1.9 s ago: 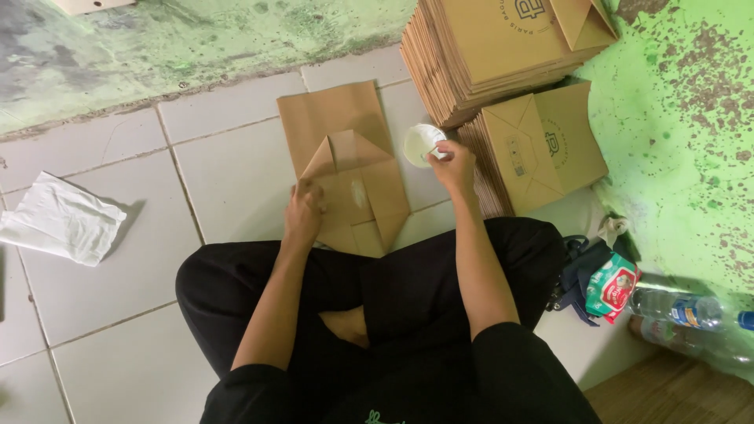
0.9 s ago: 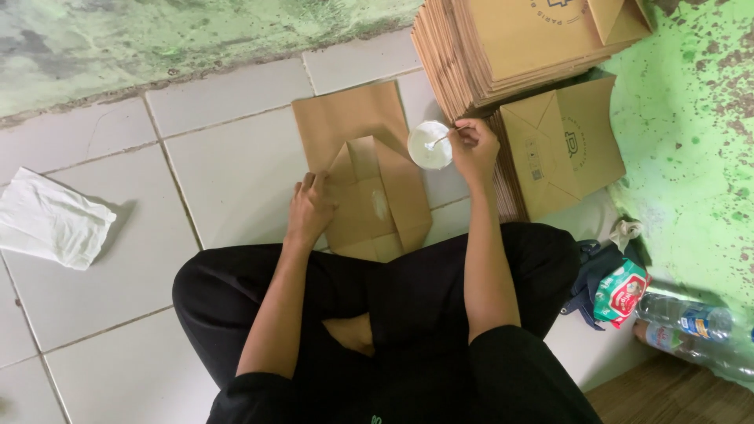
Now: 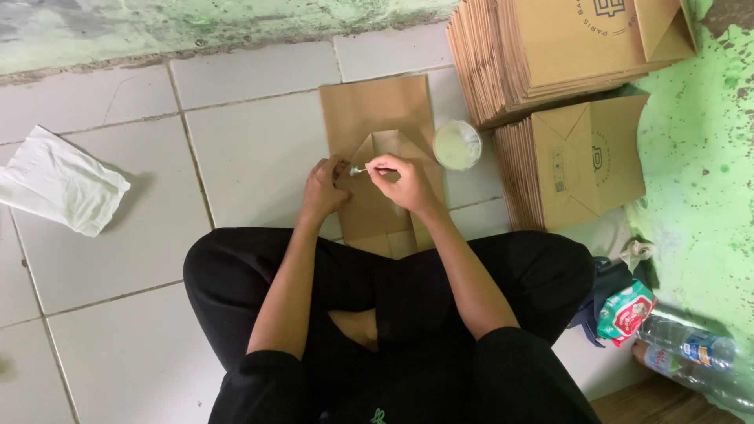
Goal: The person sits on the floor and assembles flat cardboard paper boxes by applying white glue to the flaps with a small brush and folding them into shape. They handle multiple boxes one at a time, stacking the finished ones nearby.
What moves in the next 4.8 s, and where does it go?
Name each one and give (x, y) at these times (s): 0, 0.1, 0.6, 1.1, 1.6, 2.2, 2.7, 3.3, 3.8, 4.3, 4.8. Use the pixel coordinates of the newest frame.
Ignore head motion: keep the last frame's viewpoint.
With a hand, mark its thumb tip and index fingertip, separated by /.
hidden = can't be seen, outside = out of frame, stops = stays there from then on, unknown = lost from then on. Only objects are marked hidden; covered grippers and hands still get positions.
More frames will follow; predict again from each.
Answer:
small glue brush: (369, 170) (368, 169) (370, 161) (398, 138) (406, 138) (395, 141) (380, 151) (381, 147) (380, 148) (420, 134) (424, 151)
right hand: (368, 171)/(367, 168) (367, 170)/(366, 168) (367, 163)/(367, 163) (403, 138)/(403, 136) (409, 137)/(406, 135) (396, 142)/(392, 140) (381, 154)/(378, 151) (383, 150)/(378, 147) (380, 151)/(376, 149) (429, 133)/(432, 128) (426, 146)/(425, 145)

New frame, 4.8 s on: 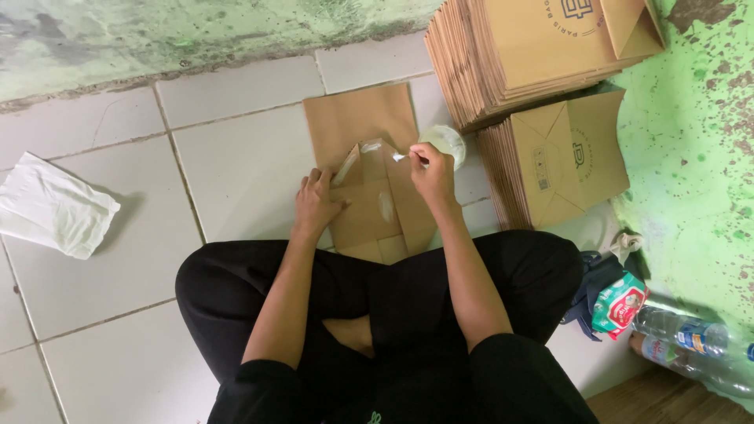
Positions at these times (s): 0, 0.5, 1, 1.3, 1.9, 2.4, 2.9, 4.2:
brown paper bag with folded flaps: (369, 172) (369, 172) (368, 174) (369, 174) (367, 172) (353, 152) (345, 142) (349, 136)
small glue brush: (410, 157) (414, 160) (418, 160) (407, 152) (469, 136) (488, 144) (463, 149) (475, 140)
left hand: (346, 208)/(335, 176) (348, 206)/(336, 177) (346, 206)/(334, 179) (347, 206)/(335, 178) (349, 210)/(336, 172) (332, 170)/(317, 155) (356, 217)/(330, 177) (376, 238)/(375, 207)
right hand: (411, 152)/(410, 150) (413, 152)/(411, 149) (420, 150)/(420, 146) (410, 148)/(408, 144) (482, 133)/(490, 125) (498, 141)/(507, 134) (462, 145)/(463, 141) (478, 136)/(480, 133)

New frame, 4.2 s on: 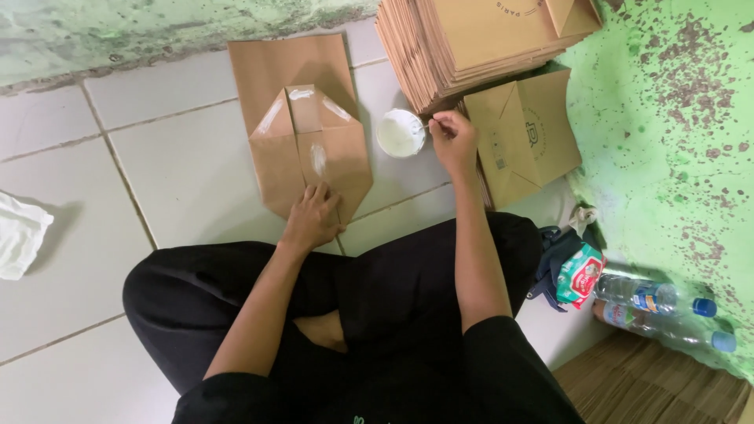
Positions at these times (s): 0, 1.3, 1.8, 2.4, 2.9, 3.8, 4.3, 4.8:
brown paper bag with folded flaps: (303, 130) (301, 135) (301, 135) (302, 135) (301, 135) (312, 132) (319, 126) (320, 126)
small glue brush: (430, 125) (362, 196) (355, 206) (355, 208) (351, 213) (418, 140) stops
left hand: (341, 232)/(337, 201) (337, 236)/(334, 203) (336, 235)/(334, 202) (338, 235)/(335, 201) (334, 237)/(336, 204) (308, 209)/(289, 170) (300, 192)/(292, 164) (306, 212)/(295, 171)
right hand: (432, 120)/(434, 117) (362, 191)/(362, 191) (354, 203)/(353, 202) (353, 207)/(352, 206) (345, 212)/(345, 213) (420, 135)/(419, 133) stops

